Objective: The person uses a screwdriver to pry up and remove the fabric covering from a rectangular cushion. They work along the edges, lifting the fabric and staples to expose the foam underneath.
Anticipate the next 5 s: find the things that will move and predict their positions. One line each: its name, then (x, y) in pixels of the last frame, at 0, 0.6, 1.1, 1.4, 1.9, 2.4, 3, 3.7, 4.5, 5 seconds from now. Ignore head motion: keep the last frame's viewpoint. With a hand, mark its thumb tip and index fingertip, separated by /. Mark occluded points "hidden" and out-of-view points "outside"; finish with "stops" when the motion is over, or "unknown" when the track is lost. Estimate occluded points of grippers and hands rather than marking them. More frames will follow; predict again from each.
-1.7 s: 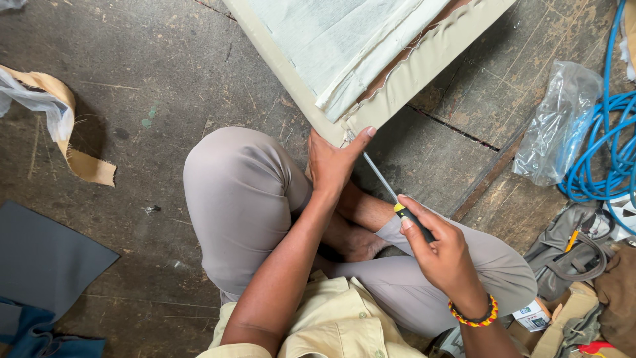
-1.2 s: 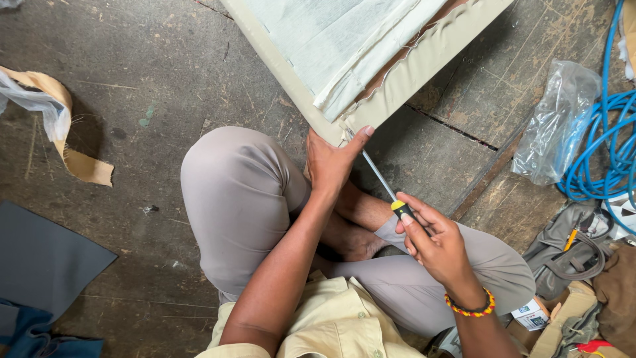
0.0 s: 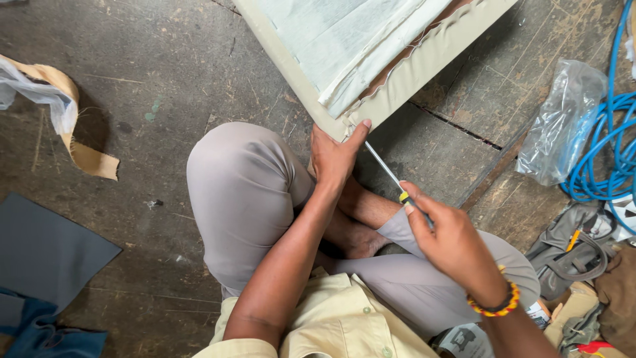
yellow and black screwdriver: (401, 192) (374, 191) (367, 189) (370, 183) (380, 180) (371, 179) (374, 184) (374, 171) (359, 176) (372, 181)
rectangular beige cushion with white fabric backing: (366, 38) (365, 41) (369, 42) (369, 25) (369, 32) (367, 30) (371, 17) (370, 27) (370, 27) (380, 24)
left hand: (367, 123)/(338, 114) (361, 122)/(330, 118) (360, 119)/(329, 116) (342, 103)/(328, 111) (333, 103)/(330, 106) (330, 101)/(326, 103) (336, 98)/(325, 105) (337, 101)/(328, 103) (336, 100)/(328, 106) (337, 120)/(324, 116)
right hand: (408, 209)/(404, 183) (376, 210)/(379, 187) (364, 206)/(365, 182) (368, 201)/(376, 180) (379, 200)/(383, 175) (369, 196)/(375, 173) (371, 201)/(379, 178) (379, 181)/(377, 165) (371, 175)/(352, 184) (376, 189)/(362, 185)

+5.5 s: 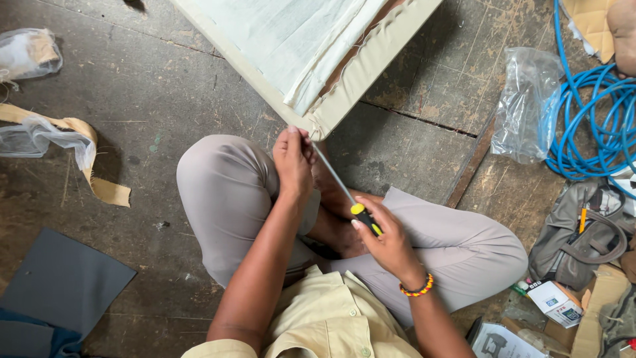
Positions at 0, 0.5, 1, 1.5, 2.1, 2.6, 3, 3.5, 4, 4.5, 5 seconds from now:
yellow and black screwdriver: (352, 201) (358, 164) (360, 160) (363, 155) (365, 155) (363, 152) (365, 162) (354, 167) (348, 165) (347, 166) (357, 160)
left hand: (295, 129)/(307, 136) (281, 121)/(296, 126) (330, 112)/(313, 107) (331, 110)/(319, 107) (335, 111)/(320, 107) (332, 111)/(321, 111) (334, 112)/(322, 110) (330, 112)/(318, 111) (331, 111)/(317, 111) stops
right hand: (357, 221)/(360, 196) (365, 184)/(362, 161) (370, 182)/(363, 158) (376, 179)/(365, 154) (378, 178)/(367, 153) (377, 176)/(367, 155) (374, 183)/(367, 159) (361, 187)/(355, 164) (351, 185)/(351, 165) (348, 186)/(350, 164) (363, 180)/(359, 157)

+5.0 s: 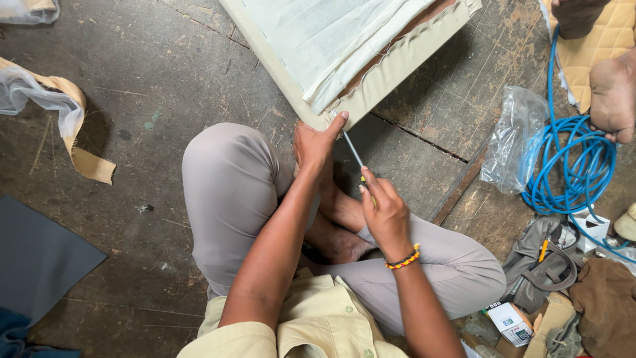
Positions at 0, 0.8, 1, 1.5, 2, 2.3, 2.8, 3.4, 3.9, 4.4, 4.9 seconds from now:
yellow and black screwdriver: (362, 169) (355, 163) (352, 167) (356, 166) (347, 167) (341, 169) (359, 180) (356, 206) (373, 164) (381, 160) (367, 166)
rectangular beige cushion with white fabric backing: (340, 40) (339, 37) (338, 31) (337, 34) (337, 34) (337, 27) (337, 29) (337, 29) (337, 29) (338, 39) (335, 46)
left hand: (346, 115)/(328, 116) (342, 112)/(326, 116) (339, 109)/(325, 116) (325, 108)/(314, 122) (324, 106)/(318, 115) (324, 106)/(323, 118) (318, 120)/(302, 122) (304, 123)/(312, 138) (288, 107)/(291, 110) (337, 106)/(274, 96) (335, 108)/(292, 93)
right hand: (364, 189)/(364, 167) (355, 179)/(356, 156) (353, 180)/(352, 160) (358, 173)/(360, 164) (356, 172)/(342, 177) (348, 173)/(333, 180) (370, 187)/(353, 189) (360, 221)/(367, 205) (373, 181)/(378, 158) (384, 177)/(385, 153) (366, 180)/(371, 160)

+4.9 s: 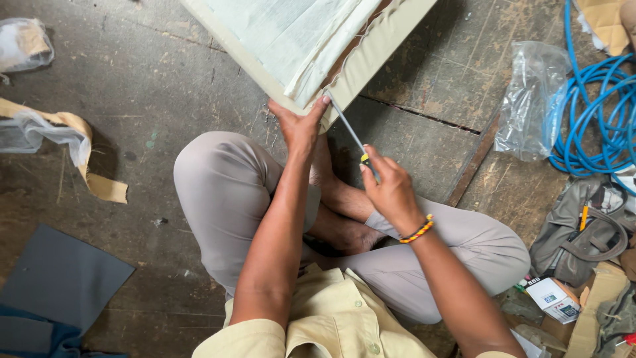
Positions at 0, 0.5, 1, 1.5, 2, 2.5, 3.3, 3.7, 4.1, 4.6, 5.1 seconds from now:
yellow and black screwdriver: (363, 152) (360, 149) (354, 152) (345, 154) (356, 150) (360, 149) (336, 150) (351, 164) (344, 178) (376, 140) (377, 137)
rectangular beige cushion with white fabric backing: (308, 34) (309, 27) (306, 26) (303, 13) (304, 11) (304, 13) (299, 5) (294, 2) stops
left hand: (325, 97)/(281, 89) (325, 97)/(281, 89) (326, 96)/(281, 88) (325, 92)/(284, 83) (324, 92)/(281, 83) (324, 93)/(279, 86) (323, 91)/(282, 82) (321, 104)/(280, 92) (304, 97)/(308, 102) (297, 97)/(248, 87) (345, 94)/(260, 72)
right hand: (363, 167)/(366, 145) (361, 168)/(363, 147) (351, 165)/(358, 145) (346, 165)/(343, 150) (354, 163)/(363, 145) (357, 161)/(364, 144) (344, 156)/(327, 156) (364, 168)/(343, 172) (352, 188)/(339, 182) (376, 159)/(381, 134) (381, 157)/(381, 132)

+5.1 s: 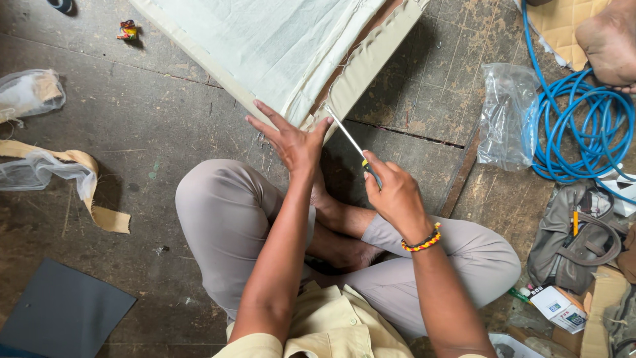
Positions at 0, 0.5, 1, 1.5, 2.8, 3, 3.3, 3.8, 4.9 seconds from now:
yellow and black screwdriver: (363, 156) (355, 150) (345, 168) (360, 173) (376, 113) (383, 119) (366, 193) (350, 198) (373, 190)
rectangular beige cushion with white fabric backing: (278, 44) (286, 61) (283, 48) (278, 36) (282, 75) (281, 70) (282, 69) (288, 46) (287, 57)
left hand: (331, 119)/(251, 104) (332, 115)/(249, 100) (326, 118)/(244, 96) (278, 103)/(235, 109) (331, 165)/(310, 141) (345, 176)/(350, 152) (339, 196)/(355, 170) (209, 50)/(181, 16) (191, 96)/(159, 93)
right hand: (368, 174)/(366, 151) (363, 177)/(362, 152) (343, 186)/(349, 162) (359, 190)/(368, 170) (357, 142)/(368, 139) (362, 149)/(373, 150) (364, 212)/(366, 202) (343, 217)/(354, 198) (367, 206)/(375, 190)

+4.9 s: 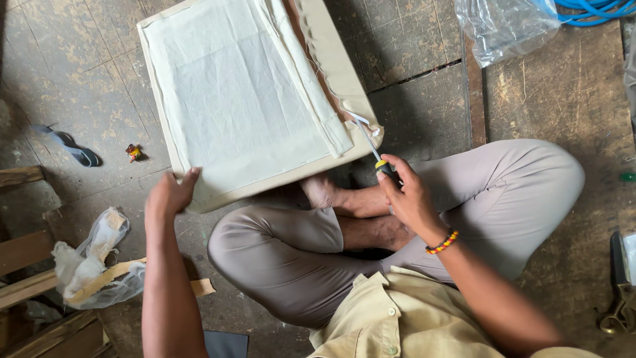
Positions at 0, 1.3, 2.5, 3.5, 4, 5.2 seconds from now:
yellow and black screwdriver: (380, 160) (368, 139) (363, 111) (358, 93) (351, 89) (355, 72)
left hand: (198, 169)/(179, 180) (313, 89)/(288, 63) (316, 83)/(290, 56) (318, 84)/(292, 58) stops
right hand: (380, 178)/(383, 159) (364, 142)/(369, 138) (362, 114)/(362, 113) (356, 105)/(366, 106) (352, 90)/(353, 94) (353, 82)/(354, 70)

